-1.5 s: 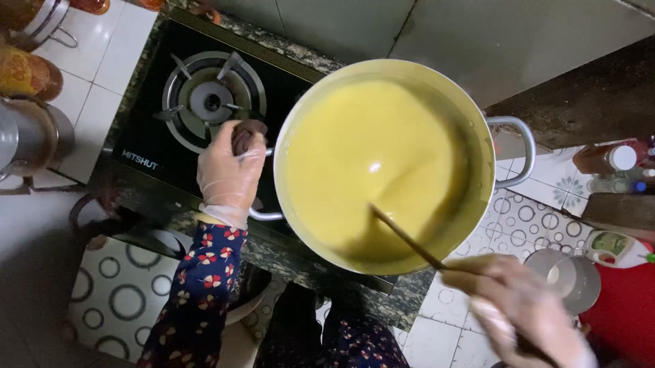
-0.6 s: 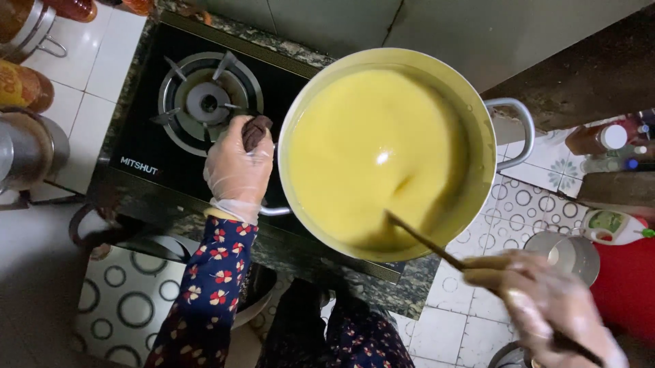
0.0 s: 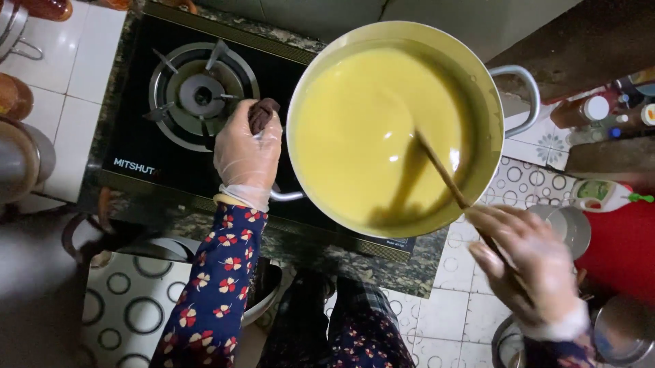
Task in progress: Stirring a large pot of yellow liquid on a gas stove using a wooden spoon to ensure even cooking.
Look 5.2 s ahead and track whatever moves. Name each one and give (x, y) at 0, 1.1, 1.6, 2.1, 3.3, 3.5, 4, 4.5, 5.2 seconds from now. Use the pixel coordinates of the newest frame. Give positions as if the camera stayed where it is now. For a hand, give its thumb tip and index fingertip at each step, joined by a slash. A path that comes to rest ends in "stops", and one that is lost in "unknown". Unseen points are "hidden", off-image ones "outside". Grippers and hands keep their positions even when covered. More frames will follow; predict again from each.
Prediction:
wooden spoon: (461, 199) (538, 192) (426, 183) (545, 172) (481, 203) (403, 186) (536, 162) (404, 198) (521, 189)
left hand: (274, 117)/(264, 114) (266, 110)/(256, 114) (259, 114)/(249, 115) (265, 116)/(253, 116) (261, 116)/(250, 115) stops
right hand: (471, 246)/(468, 216) (573, 218)/(550, 205) (460, 214)/(444, 197) (587, 197)/(556, 183) (567, 252)/(537, 274) (421, 252)/(421, 256) (625, 186)/(600, 224) (422, 258)/(425, 261) outside/(582, 241)

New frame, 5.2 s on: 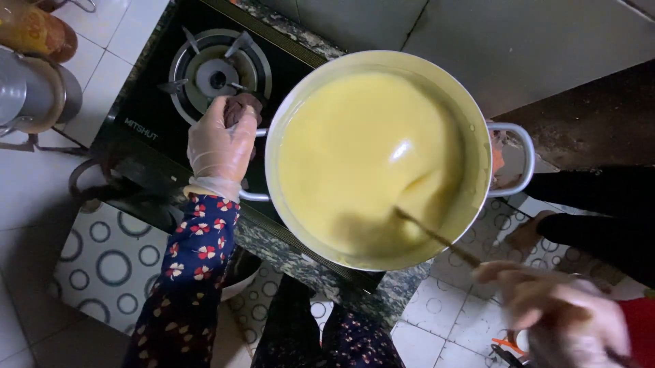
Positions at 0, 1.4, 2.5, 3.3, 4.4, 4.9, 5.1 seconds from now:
wooden spoon: (463, 255) (409, 218) (409, 207) (339, 221) (394, 210) (396, 242) (397, 198)
right hand: (580, 322)/(510, 327) (375, 280)/(370, 268) (383, 251)/(380, 253) (345, 266)/(339, 253) (399, 252)/(397, 224) (430, 280)/(413, 255) (410, 240)/(404, 212)

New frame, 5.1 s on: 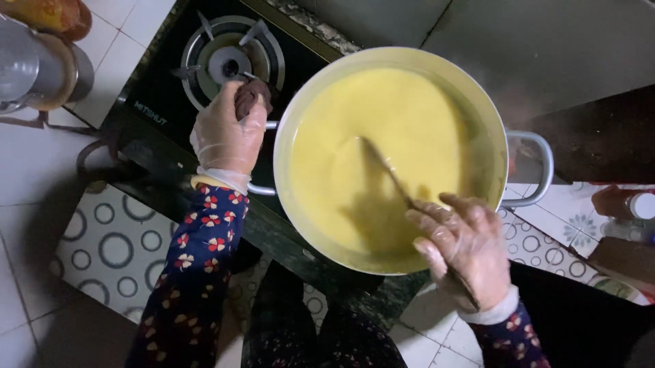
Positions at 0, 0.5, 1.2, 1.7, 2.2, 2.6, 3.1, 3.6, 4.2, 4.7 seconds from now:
wooden spoon: (407, 200) (484, 265) (435, 204) (425, 262) (450, 206) (422, 274) (408, 202) (431, 282) (438, 222) (383, 254)
dark brown cloth: (252, 98) (254, 97) (264, 102) (262, 102) (260, 101) (260, 101) (260, 103) (259, 111) (250, 122) (248, 120)
left hand: (259, 98)/(250, 92) (262, 99)/(252, 92) (271, 101)/(254, 94) (267, 102)/(253, 92) (265, 100)/(253, 92) (266, 101)/(255, 94) (265, 104)/(254, 94) (271, 115)/(257, 99) (254, 131)/(244, 110) (254, 126)/(252, 115)
right hand: (418, 244)/(414, 215) (539, 304)/(500, 287) (434, 247)/(433, 219) (461, 290)/(429, 269) (462, 247)/(457, 222) (447, 337)/(433, 298) (412, 256)/(412, 222) (464, 332)/(446, 305) (449, 269)/(445, 238) (416, 305)/(397, 281)

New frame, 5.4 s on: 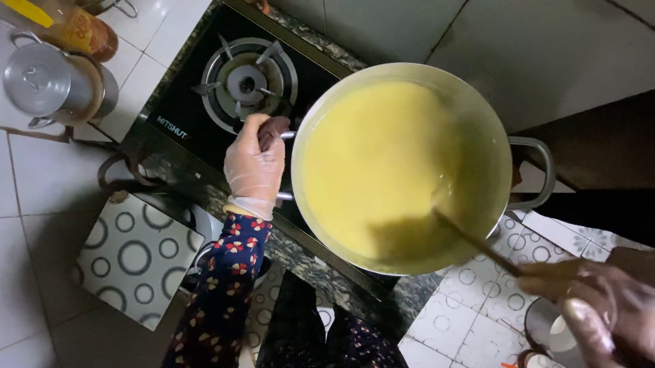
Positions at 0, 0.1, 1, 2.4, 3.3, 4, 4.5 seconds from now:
wooden spoon: (507, 266) (477, 272) (478, 275) (421, 202) (441, 196) (427, 266) (460, 215)
right hand: (558, 308)/(524, 280) (538, 305)/(485, 291) (538, 303)/(487, 288) (440, 238)/(432, 217) (454, 232)/(447, 210) (463, 303)/(440, 280) (491, 269)/(471, 241)

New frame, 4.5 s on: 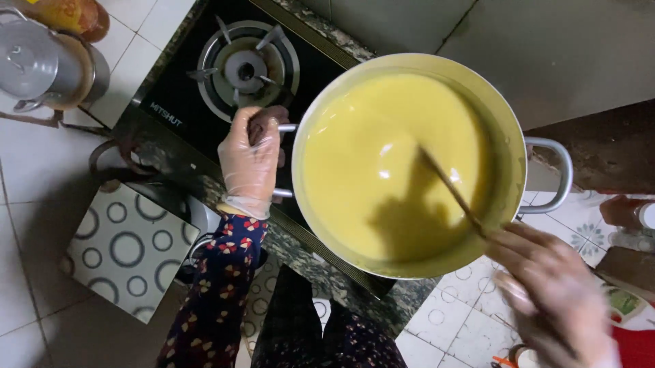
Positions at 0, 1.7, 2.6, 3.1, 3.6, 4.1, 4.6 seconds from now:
wooden spoon: (473, 220) (473, 265) (433, 264) (505, 208) (407, 268) (503, 205) (411, 263)
left hand: (272, 122)/(270, 117) (262, 120)/(264, 116) (261, 120)/(262, 114) (259, 122)/(258, 120) (261, 123)/(258, 118) stops
right hand: (504, 279)/(483, 248) (503, 320)/(486, 316) (477, 330)/(468, 327) (583, 303)/(529, 288) (452, 310)/(428, 302) (532, 277)/(520, 279) (473, 331)/(448, 328)

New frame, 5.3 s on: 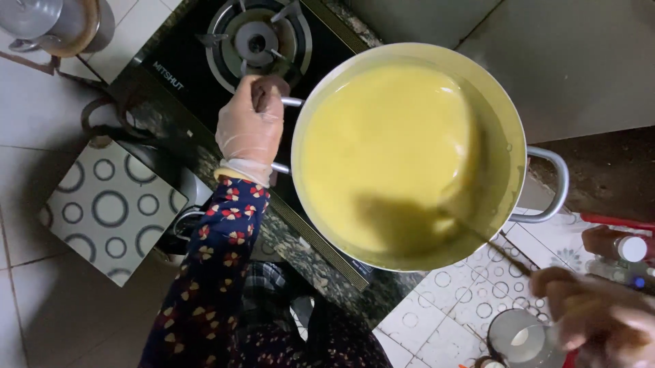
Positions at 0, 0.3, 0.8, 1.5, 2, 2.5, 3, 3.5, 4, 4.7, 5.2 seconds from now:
wooden spoon: (507, 257) (386, 239) (495, 220) (426, 208) (449, 274) (440, 203) (442, 270) (431, 199) (482, 285) (419, 225) (386, 282)
dark brown cloth: (269, 94) (272, 93) (269, 91) (268, 93) (270, 93) (268, 94) (268, 91) (272, 89) (280, 88) (273, 92) (265, 122)
left hand: (274, 90)/(269, 87) (277, 88)/(269, 86) (277, 88)/(268, 88) (273, 89)/(266, 84) (274, 89)/(266, 83) (271, 84)/(266, 89) (272, 85)/(269, 84) (277, 87)/(277, 86) (286, 87)/(282, 81) (282, 86)/(281, 80) (274, 101)/(280, 79)
right hand: (612, 339)/(570, 349) (412, 303)/(398, 311) (501, 302)/(497, 301) (411, 277)/(401, 266) (466, 362)/(453, 367) (423, 266)/(415, 265) (510, 327)/(464, 340) (404, 249)/(401, 244) (525, 345)/(491, 351) (378, 277)/(357, 262) (384, 340)/(379, 298)

